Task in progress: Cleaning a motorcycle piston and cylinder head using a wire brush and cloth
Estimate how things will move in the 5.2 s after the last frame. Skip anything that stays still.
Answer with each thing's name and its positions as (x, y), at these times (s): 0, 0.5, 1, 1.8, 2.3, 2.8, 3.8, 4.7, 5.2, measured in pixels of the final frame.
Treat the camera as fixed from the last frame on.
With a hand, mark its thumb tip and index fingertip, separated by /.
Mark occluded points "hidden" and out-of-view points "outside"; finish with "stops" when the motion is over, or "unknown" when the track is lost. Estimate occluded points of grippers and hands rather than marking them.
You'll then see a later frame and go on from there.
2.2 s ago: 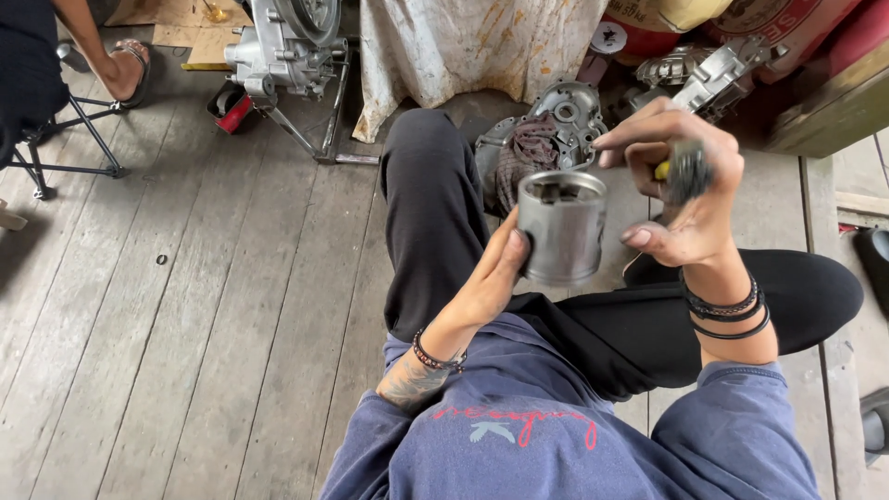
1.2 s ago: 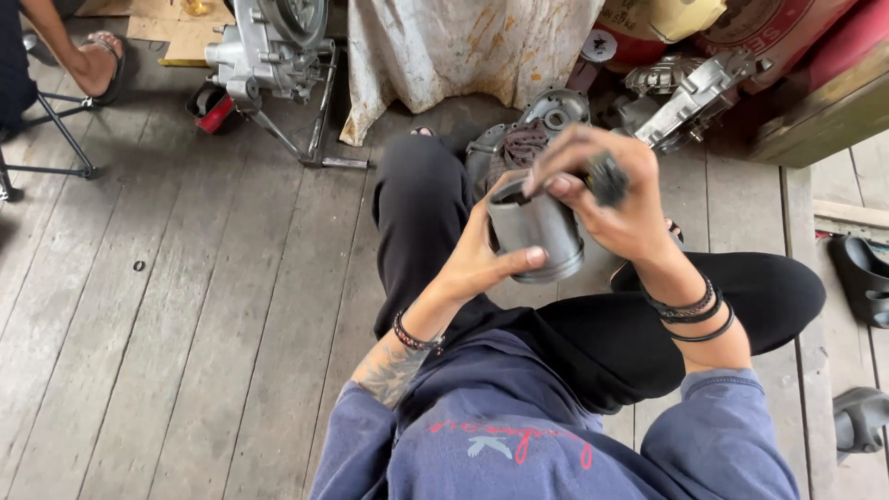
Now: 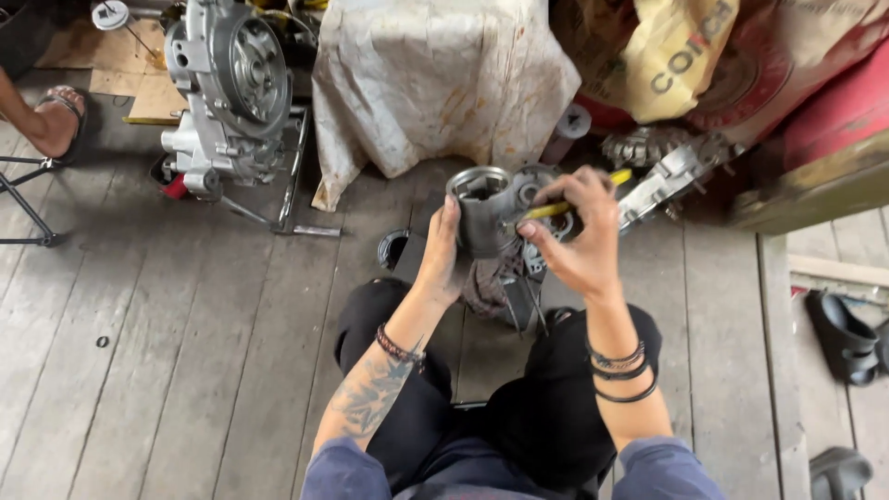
silver metal piston: (485, 211) (486, 222) (466, 229) (466, 231) (470, 230) (476, 229) (468, 224) (475, 243) (477, 235)
yellow-handled wire brush: (567, 203) (578, 191) (559, 214) (560, 227) (566, 226) (576, 222) (539, 236) (542, 257) (545, 246)
left hand: (456, 182)/(469, 186) (475, 208)/(459, 191) (467, 229)/(438, 205) (452, 235)/(444, 202) (481, 247)/(454, 212) (489, 249)/(462, 211) (490, 261)/(458, 193) (488, 276)/(446, 222) (499, 279)/(454, 226)
right hand: (509, 229)/(535, 205) (519, 223)/(551, 195) (500, 255)/(535, 225) (503, 267)/(539, 237) (507, 267)/(543, 235) (513, 262)/(550, 232) (505, 266)/(527, 244) (498, 307)/(526, 272) (511, 289)/(534, 255)

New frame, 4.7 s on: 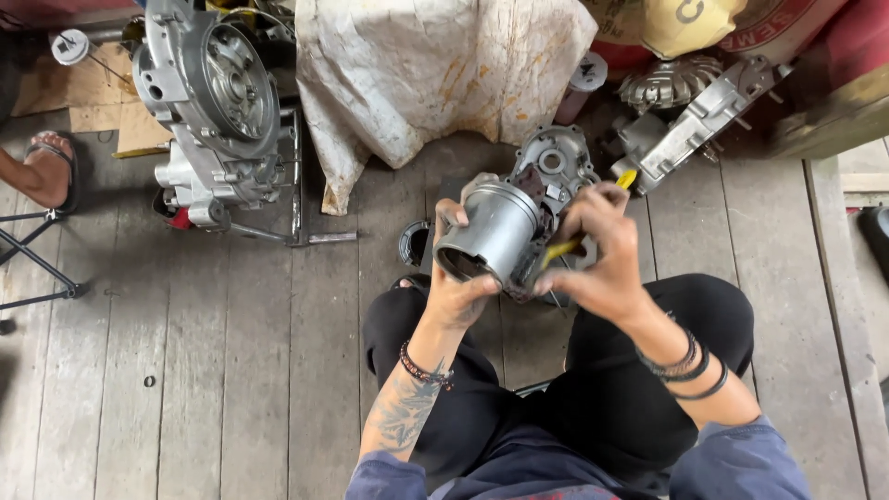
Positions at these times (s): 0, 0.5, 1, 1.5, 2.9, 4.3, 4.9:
silver metal piston: (489, 233) (490, 227) (491, 228) (485, 225) (469, 220) (459, 216) (471, 211)
yellow-handled wire brush: (578, 233) (581, 223) (587, 215) (580, 221) (550, 232) (524, 277) (543, 274)
left hand: (506, 277)/(454, 208) (519, 284)/(462, 215) (519, 289)/(464, 217) (508, 285)/(459, 210) (406, 179)/(459, 166) (426, 210)/(442, 174) (479, 220)/(457, 176)
right hand: (526, 300)/(560, 250) (539, 283)/(568, 230) (541, 275)/(571, 223) (529, 279)/(564, 232) (541, 230)/(557, 193) (506, 254)/(507, 239) (522, 229)/(519, 209)

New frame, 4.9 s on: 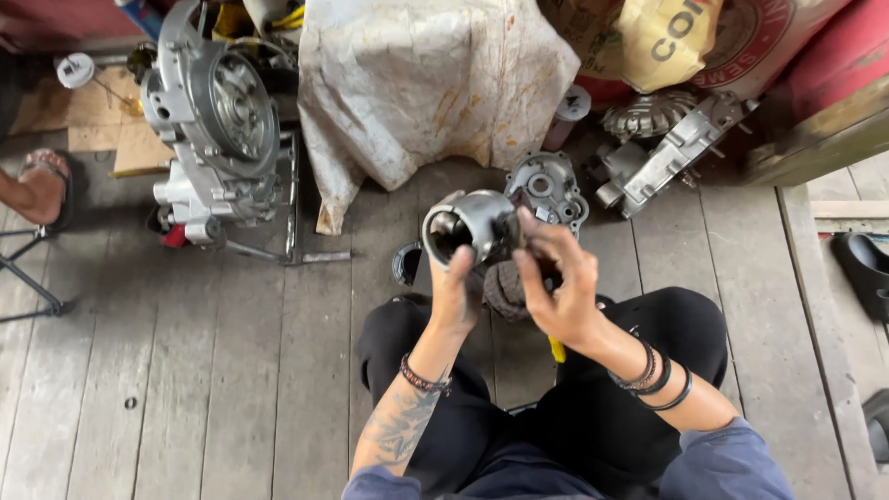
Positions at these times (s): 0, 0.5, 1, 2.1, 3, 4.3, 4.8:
left hand: (475, 236)/(455, 199) (491, 253)/(450, 195) (486, 248)/(446, 193) (497, 250)/(461, 196) (509, 256)/(472, 198) (510, 262)/(471, 203) (490, 245)/(452, 197)
right hand: (516, 244)/(513, 225) (516, 235)/(513, 216) (511, 244)/(511, 231) (521, 249)/(517, 225) (534, 238)/(528, 212) (532, 231)/(526, 201) (517, 250)/(510, 223)

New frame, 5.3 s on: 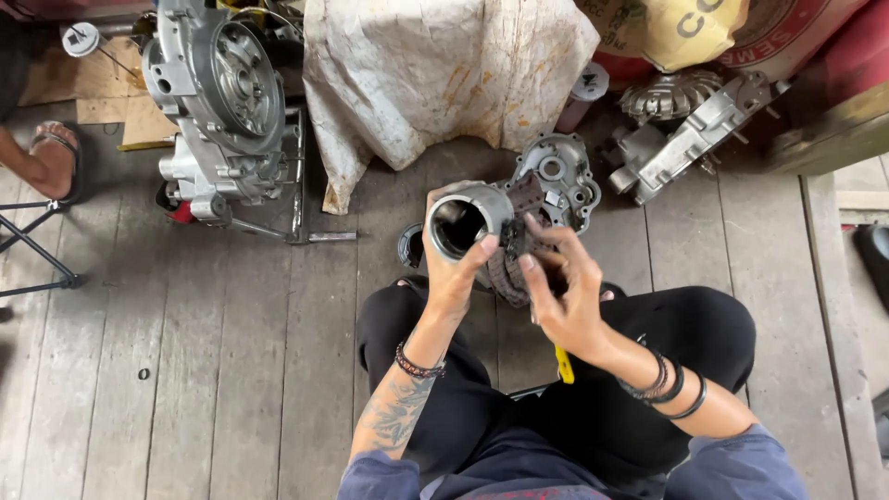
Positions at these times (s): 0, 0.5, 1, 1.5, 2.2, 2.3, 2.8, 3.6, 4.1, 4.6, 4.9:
silver metal piston: (468, 222) (474, 227) (482, 229) (478, 233) (478, 230) (472, 223) (478, 228) (465, 218) (479, 225) (521, 235) (514, 237)
yellow-handled wire brush: (542, 299) (550, 301) (552, 298) (548, 295) (553, 284) (541, 295) (549, 286) (534, 285) (548, 285) (605, 230) (652, 225)
left hand: (503, 238)/(467, 193) (512, 247)/(472, 191) (524, 253)/(484, 194) (521, 260)/(479, 194) (521, 256)/(483, 194) (508, 247)/(471, 187) (520, 254)/(475, 191) (499, 236)/(464, 182) (517, 249)/(480, 188) (486, 240)/(519, 221) (449, 211)/(513, 205)
right hand: (528, 252)/(522, 226) (536, 257)/(530, 229) (545, 254)/(541, 228) (542, 247)/(541, 213) (546, 232)/(543, 204) (532, 251)/(530, 218) (543, 232)/(537, 204) (529, 235)/(525, 205) (546, 233)/(548, 204) (607, 180)/(624, 154) (672, 184)/(681, 142)

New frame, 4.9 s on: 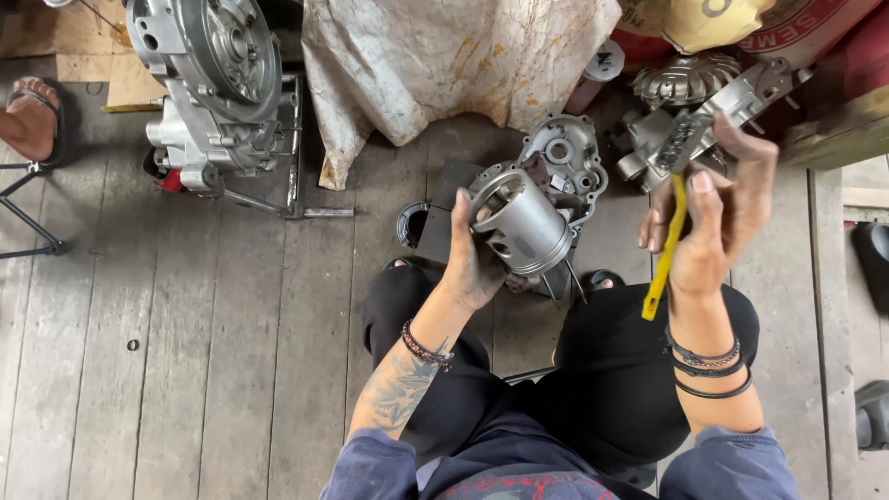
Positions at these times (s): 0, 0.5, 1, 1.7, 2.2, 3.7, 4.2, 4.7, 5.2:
silver metal piston: (522, 224) (524, 236) (519, 231) (508, 229) (506, 228) (483, 230) (484, 229) (482, 227) (490, 231)
yellow-handled wire brush: (675, 219) (653, 204) (619, 227) (598, 238) (612, 231) (595, 232) (587, 239) stops
left hand: (456, 194)/(522, 190) (456, 197)/(534, 199) (476, 207)/(512, 194) (482, 215)/(490, 186) (467, 216)/(494, 192) (424, 220)/(472, 190) (431, 217)/(490, 194) (437, 214)/(485, 186) (440, 218)/(477, 194)
right hand: (701, 177)/(715, 131) (649, 191)/(693, 160) (555, 267)/(587, 241) (520, 301)/(561, 266) (528, 287)/(574, 251) (516, 291)/(562, 256) (506, 299)/(551, 266) (505, 299)/(550, 266) (518, 291)/(563, 260)

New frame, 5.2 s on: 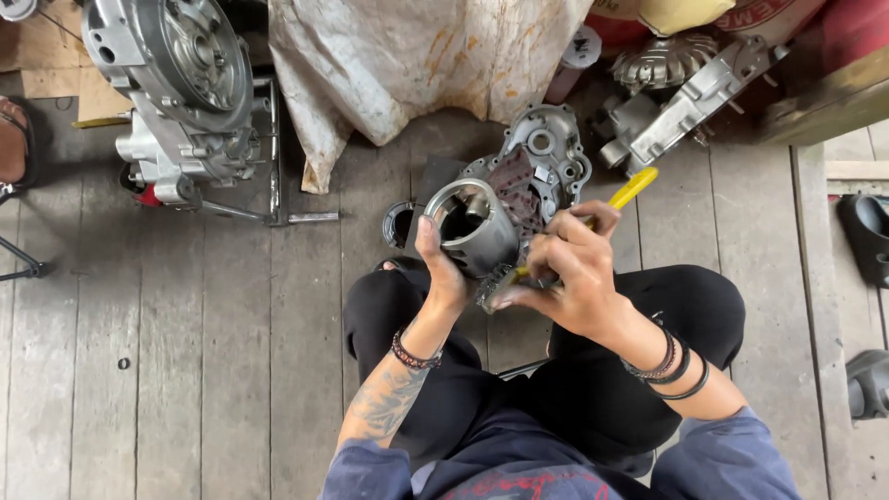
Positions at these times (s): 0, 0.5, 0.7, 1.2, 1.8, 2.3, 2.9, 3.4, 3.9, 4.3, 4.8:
silver metal piston: (472, 228) (474, 227) (471, 225) (485, 234) (475, 237) (468, 225) (472, 222) (463, 233) (489, 187) (513, 203) (572, 195)
yellow-handled wire brush: (567, 242) (561, 244) (583, 225) (610, 218) (580, 248) (568, 242) (593, 219) (627, 193) (576, 197) (590, 219) (614, 205)
left hand: (419, 218)/(458, 190) (423, 220)/(459, 192) (414, 222)/(453, 188) (433, 218)/(485, 189) (422, 229)/(464, 196) (411, 225)/(451, 190) (412, 218)/(451, 186) (391, 208)/(483, 200) (444, 213)/(474, 164) (523, 237)/(498, 148) (577, 263)/(517, 154)
right hand: (499, 297)/(545, 261) (484, 309)/(530, 281) (504, 291)/(547, 259) (526, 279)/(571, 256) (492, 314)/(544, 292) (485, 309)/(534, 283) (509, 278)/(558, 251) (649, 178)/(604, 184) (552, 244)/(549, 146) (567, 244)/(538, 163) (624, 195)/(566, 144)

